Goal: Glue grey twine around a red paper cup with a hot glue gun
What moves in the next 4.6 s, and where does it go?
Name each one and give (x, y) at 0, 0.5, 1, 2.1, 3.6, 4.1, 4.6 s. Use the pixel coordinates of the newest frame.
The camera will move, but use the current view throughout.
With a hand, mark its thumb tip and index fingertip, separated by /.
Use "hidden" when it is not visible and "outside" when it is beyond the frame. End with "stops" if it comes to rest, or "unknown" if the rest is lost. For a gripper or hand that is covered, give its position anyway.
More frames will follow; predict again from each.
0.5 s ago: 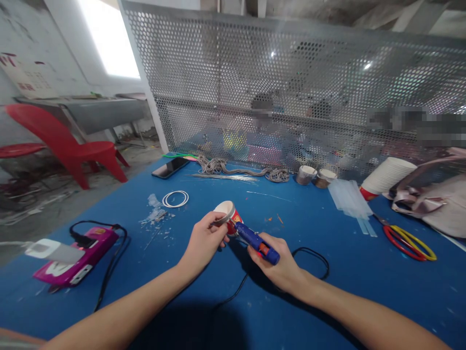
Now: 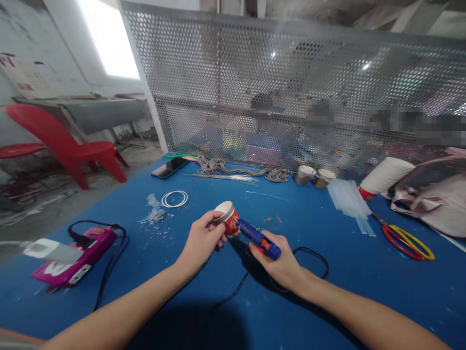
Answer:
red paper cup: (229, 219) (228, 220) (229, 220) (242, 235) (244, 243) (245, 251) (241, 243)
blue hot glue gun: (258, 240) (259, 241) (260, 238) (263, 233) (266, 230) stops
grey twine: (226, 217) (226, 216) (226, 216) (240, 232) stops
left hand: (225, 227)/(228, 220) (224, 228)/(229, 220) (225, 228)/(230, 219) (243, 235)/(246, 236) (244, 237)/(243, 244) (242, 239)/(242, 251) (236, 241)/(244, 238)
right hand: (251, 246)/(259, 254) (251, 246)/(260, 254) (251, 244)/(259, 253) (255, 239)/(256, 239) (255, 237)/(256, 236) (255, 235)/(253, 231) (253, 238)/(254, 233)

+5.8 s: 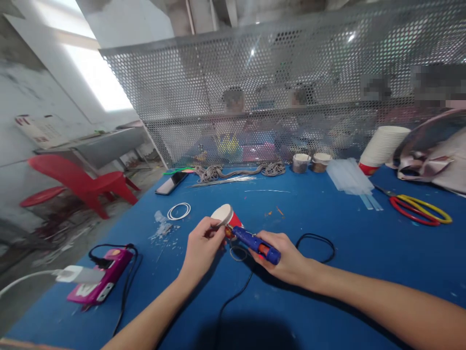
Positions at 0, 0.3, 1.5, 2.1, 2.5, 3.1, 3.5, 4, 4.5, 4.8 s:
red paper cup: (228, 221) (227, 220) (228, 223) (229, 226) (228, 227) (229, 227) (230, 226) (242, 227) (243, 234) (245, 238)
blue hot glue gun: (256, 245) (254, 245) (258, 239) (262, 234) (262, 233) (264, 228) (261, 240) (260, 229) stops
grey twine: (226, 220) (225, 219) (224, 219) (225, 220) (225, 219) (225, 220) (227, 219) (239, 225) (242, 230) (242, 232)
left hand: (227, 227)/(225, 231) (227, 226)/(226, 229) (225, 228)/(226, 230) (219, 231)/(224, 234) (218, 230)/(222, 237) (218, 230)/(221, 236) (222, 229)/(225, 234) (239, 238)/(242, 230) (244, 237)/(245, 236) (247, 238)/(246, 241)
right hand: (253, 251)/(254, 253) (253, 251)/(255, 253) (254, 246)/(260, 251) (255, 241)/(266, 249) (255, 240)/(267, 248) (256, 238)/(267, 244) (254, 248)/(264, 255) (249, 240)/(253, 233) (254, 236)/(257, 234) (253, 237)/(255, 234)

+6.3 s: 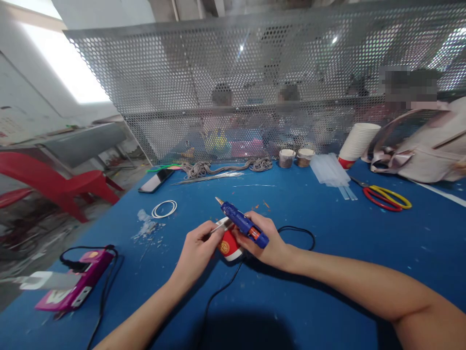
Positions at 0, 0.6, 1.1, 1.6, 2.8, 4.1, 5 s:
red paper cup: (229, 242) (233, 246) (231, 246) (231, 246) (225, 225) (217, 203) (215, 208)
blue hot glue gun: (244, 225) (247, 222) (246, 223) (248, 220) (253, 216) (251, 216) (242, 222)
grey twine: (226, 226) (227, 230) (226, 229) (227, 230) (223, 224) (212, 200) (212, 207)
left hand: (223, 229)/(219, 247) (228, 233)/(224, 249) (225, 231)/(215, 252) (224, 231)/(216, 252) (220, 229)/(220, 233) (215, 208)/(215, 207) (214, 215)/(214, 214)
right hand: (236, 235)/(238, 230) (240, 232)/(243, 229) (240, 233)/(244, 232) (239, 230)/(237, 221) (241, 226)/(241, 218) (242, 226)/(241, 223) (236, 229)/(245, 233)

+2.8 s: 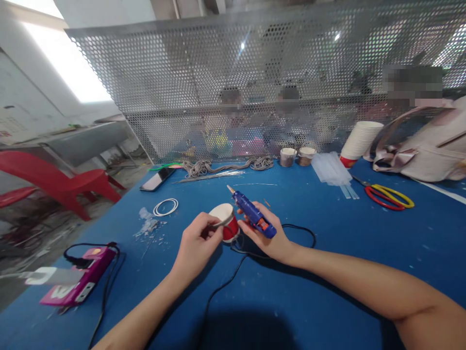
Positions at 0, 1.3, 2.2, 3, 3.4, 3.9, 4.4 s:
red paper cup: (226, 224) (218, 201) (216, 206) (216, 208) (217, 207) (217, 208) (218, 211)
blue hot glue gun: (253, 214) (252, 214) (243, 220) (243, 220) (243, 221) (242, 223) (247, 216)
grey twine: (224, 223) (213, 198) (213, 205) stops
left hand: (220, 227)/(221, 231) (216, 206)/(216, 206) (215, 213)/(215, 212) (215, 215)/(217, 212) (215, 216)/(217, 213) (215, 218)/(219, 213) (212, 219)/(218, 213)
right hand: (242, 225)/(242, 216) (242, 224)/(242, 221) (237, 227)/(246, 232) (240, 228)/(245, 232) (239, 229)/(246, 233) (239, 229)/(246, 233) (241, 223)/(249, 228)

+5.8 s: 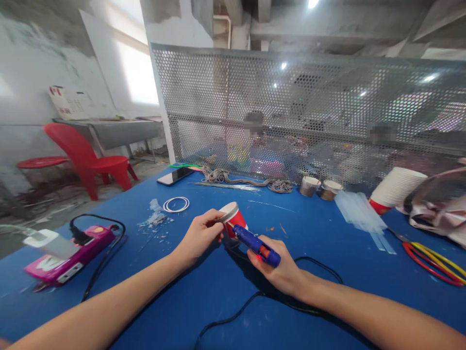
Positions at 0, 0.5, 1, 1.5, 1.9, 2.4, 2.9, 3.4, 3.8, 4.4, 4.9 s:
red paper cup: (234, 219) (238, 220) (240, 224) (243, 234) (245, 236) (245, 238) (246, 242) (245, 250) (243, 251) (239, 243) (243, 241)
blue hot glue gun: (257, 246) (264, 237) (258, 235) (264, 231) (264, 230) (263, 230) (266, 225) (267, 225) (263, 227) stops
grey twine: (230, 215) (234, 217) (239, 224) (241, 232) (242, 233) (242, 231) (242, 230) (242, 233) (241, 233) (239, 225) (241, 225)
left hand: (224, 228)/(230, 226) (235, 227)/(237, 230) (244, 231)/(244, 238) (242, 242)/(247, 243) (245, 242)/(245, 247) (246, 238)/(240, 250) (241, 236)/(232, 253) (238, 238)/(232, 251) (236, 235)/(242, 236) (237, 229)/(235, 228) (235, 232)/(232, 232)
right hand: (251, 252)/(261, 259) (251, 243)/(252, 238) (247, 239)/(250, 236) (254, 236)/(258, 239) (256, 235)/(258, 238) (254, 236)/(256, 238) (254, 232)/(257, 231) (254, 232)/(255, 227) (253, 235)/(254, 232) (252, 235)/(255, 225) (251, 240)/(256, 233)

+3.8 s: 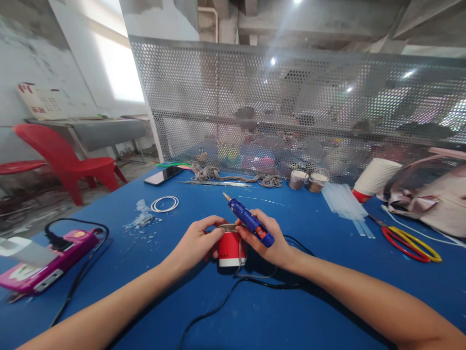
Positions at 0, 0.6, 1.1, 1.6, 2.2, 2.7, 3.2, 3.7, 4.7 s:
red paper cup: (231, 246) (227, 238) (230, 236) (233, 238) (228, 224) (228, 214) (229, 216) (229, 217) (231, 222)
blue hot glue gun: (250, 222) (249, 219) (249, 222) (248, 230) (267, 244) (254, 248) (252, 252) (255, 248) (260, 238)
grey twine: (229, 228) (226, 221) (228, 221) (227, 225) (225, 214) stops
left hand: (224, 231)/(230, 232) (224, 225)/(223, 224) (223, 228)/(220, 228) (225, 229)/(223, 230) (218, 225)/(222, 225) (222, 227)/(225, 228) (223, 227)/(226, 229) (222, 227)/(225, 230) (222, 226)/(224, 233)
right hand: (241, 230)/(241, 226) (239, 229)/(242, 220) (238, 235)/(244, 227) (235, 240)/(241, 233) (258, 250)/(262, 254) (249, 256)/(254, 261) (250, 258)/(253, 259) (252, 254)/(255, 258) (253, 245)/(260, 253)

